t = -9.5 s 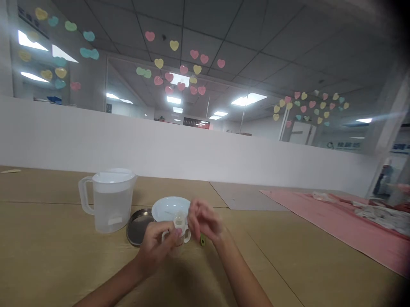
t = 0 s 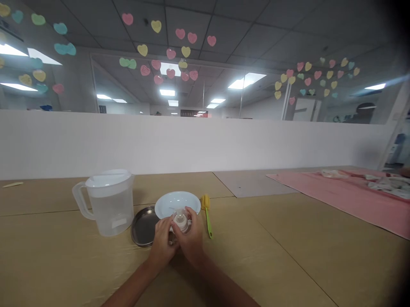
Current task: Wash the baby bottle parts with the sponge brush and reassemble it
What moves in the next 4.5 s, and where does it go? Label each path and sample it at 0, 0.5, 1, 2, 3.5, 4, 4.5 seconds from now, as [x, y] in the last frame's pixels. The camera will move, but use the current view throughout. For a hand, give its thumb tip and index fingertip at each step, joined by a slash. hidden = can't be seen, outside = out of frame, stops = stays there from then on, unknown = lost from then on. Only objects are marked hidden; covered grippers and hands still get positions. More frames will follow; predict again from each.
clear bottle cap: [181, 219] [179, 217] [179, 216] [189, 204] [173, 207] stops
right hand: [176, 222]/[185, 207] [177, 220]/[183, 205] [178, 219]/[185, 203] [193, 209]/[188, 197] unknown

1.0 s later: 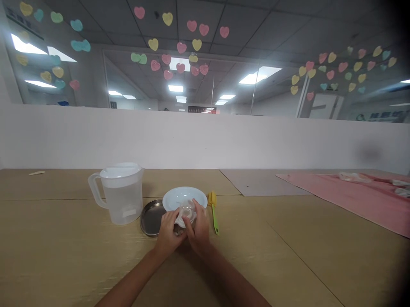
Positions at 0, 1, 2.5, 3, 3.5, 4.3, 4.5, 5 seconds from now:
clear bottle cap: [187, 211] [197, 200] [182, 201] stops
white screw collar ring: [185, 217] [185, 217] hidden [185, 216] [185, 215] [185, 214] [190, 216] [195, 207]
clear silicone nipple: [187, 211] [185, 210] hidden [185, 209] [185, 208] [185, 206] [193, 210] [200, 203]
right hand: [186, 214]/[193, 199] [200, 205]/[196, 193] unknown

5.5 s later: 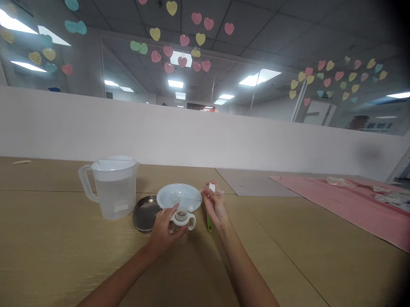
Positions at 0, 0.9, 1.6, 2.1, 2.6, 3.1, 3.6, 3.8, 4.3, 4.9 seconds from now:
white screw collar ring: [212, 188] [195, 199] [200, 199] [189, 206] [187, 206] [192, 206] [181, 208] [173, 214] [174, 219] [175, 218]
clear silicone nipple: [217, 191] [197, 199] [202, 198] hidden hidden hidden hidden hidden hidden hidden
left hand: [185, 225]/[180, 205] [185, 225]/[182, 210] [185, 225]/[181, 209] [185, 225]/[182, 209] [185, 228]/[179, 205] [169, 212]/[175, 207] [175, 218]/[173, 202] [178, 222]/[176, 203] [178, 224]/[178, 207] [179, 226]/[178, 207]
right hand: [208, 189]/[213, 183] [190, 197]/[192, 193] [193, 194]/[196, 194] [187, 198]/[188, 201] [186, 199]/[185, 206] [193, 195]/[191, 201] [179, 211]/[179, 202] [175, 216]/[171, 206] [180, 215]/[174, 205] [184, 208]/[176, 203]

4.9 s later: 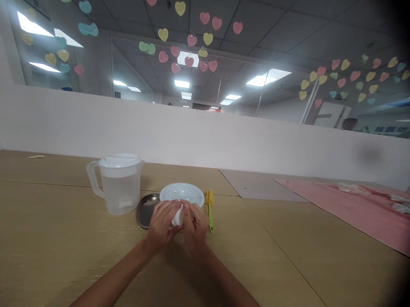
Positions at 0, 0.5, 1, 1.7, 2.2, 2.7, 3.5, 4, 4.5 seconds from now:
translucent plastic pitcher: [121, 184] [121, 184] [121, 184] [121, 184] [121, 184] [121, 184] [121, 184] [139, 185] [146, 184]
white screw collar ring: [177, 217] [169, 211] [172, 211] [169, 208] [172, 198] [175, 203] stops
clear silicone nipple: hidden [178, 212] [180, 214] [186, 208] [197, 202] [191, 201] stops
left hand: [181, 225]/[181, 206] [171, 218]/[169, 203] [176, 218]/[172, 206] [172, 213]/[164, 198] [176, 197]/[173, 191] [167, 193]/[168, 185] [104, 173]/[102, 179] [133, 159]/[125, 168] [135, 159]/[131, 166]
right hand: [186, 207]/[178, 201] [172, 218]/[175, 206] [180, 217]/[176, 211] [191, 205]/[190, 204] [196, 204]/[194, 199] [197, 203]/[195, 200] [204, 201]/[201, 196] [214, 201]/[212, 198] [211, 202]/[209, 198]

